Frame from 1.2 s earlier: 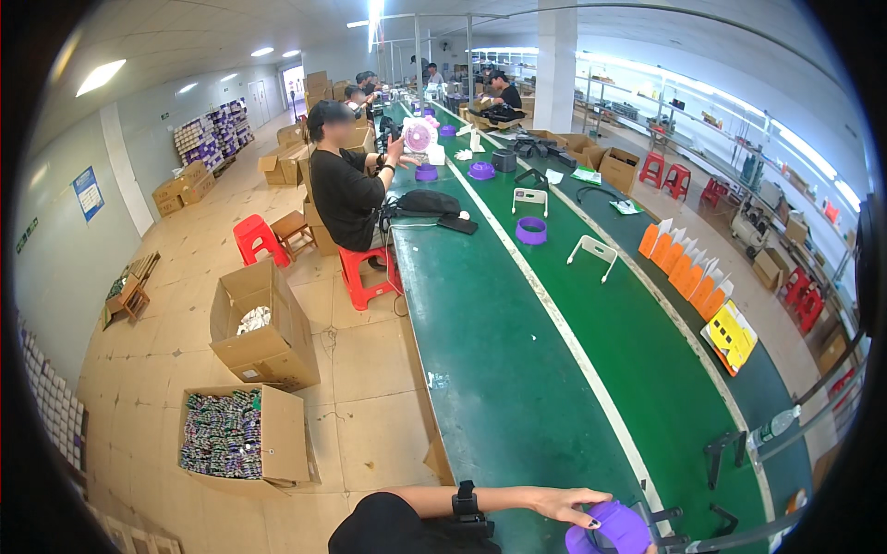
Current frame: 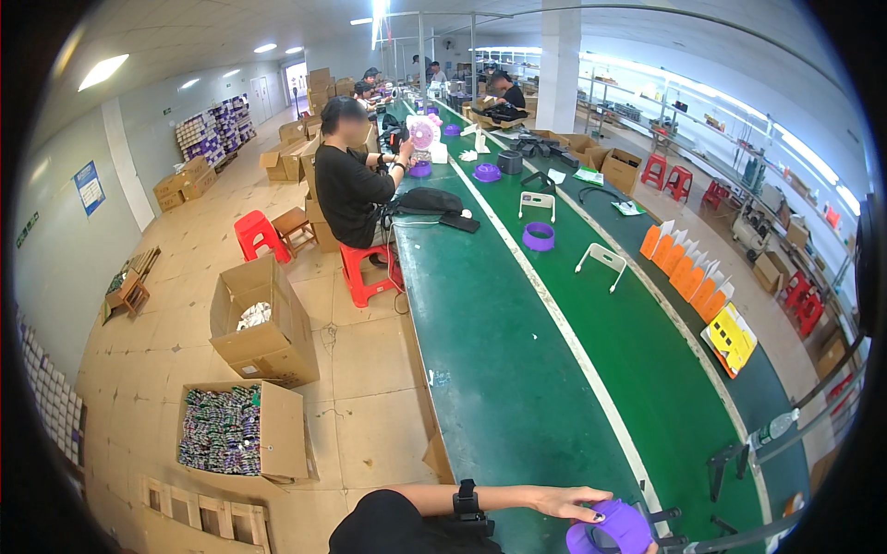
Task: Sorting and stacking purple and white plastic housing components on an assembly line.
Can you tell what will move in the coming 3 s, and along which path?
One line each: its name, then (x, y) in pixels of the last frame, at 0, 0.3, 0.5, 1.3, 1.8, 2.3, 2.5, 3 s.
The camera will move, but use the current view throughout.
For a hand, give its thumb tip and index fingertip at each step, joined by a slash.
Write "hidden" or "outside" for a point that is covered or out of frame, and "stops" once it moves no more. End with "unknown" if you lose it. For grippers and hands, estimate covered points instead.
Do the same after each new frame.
purple plastic ring housing: (611, 530) (610, 529) (608, 531) (610, 527) (575, 459) (310, 427) (263, 439) (208, 494)
left hand: (595, 520)/(608, 513) (595, 520)/(607, 512) (595, 521)/(605, 514) (600, 516)/(611, 508) (570, 464)/(573, 452) (314, 441)/(315, 408) (238, 458)/(235, 438) (197, 522)/(188, 512)
right hand: outside/(645, 536) outside/(644, 537) outside/(641, 537) (609, 550)/(645, 532) (606, 491)/(641, 463) (364, 438)/(375, 387) (293, 428)/(280, 381) (220, 471)/(195, 449)

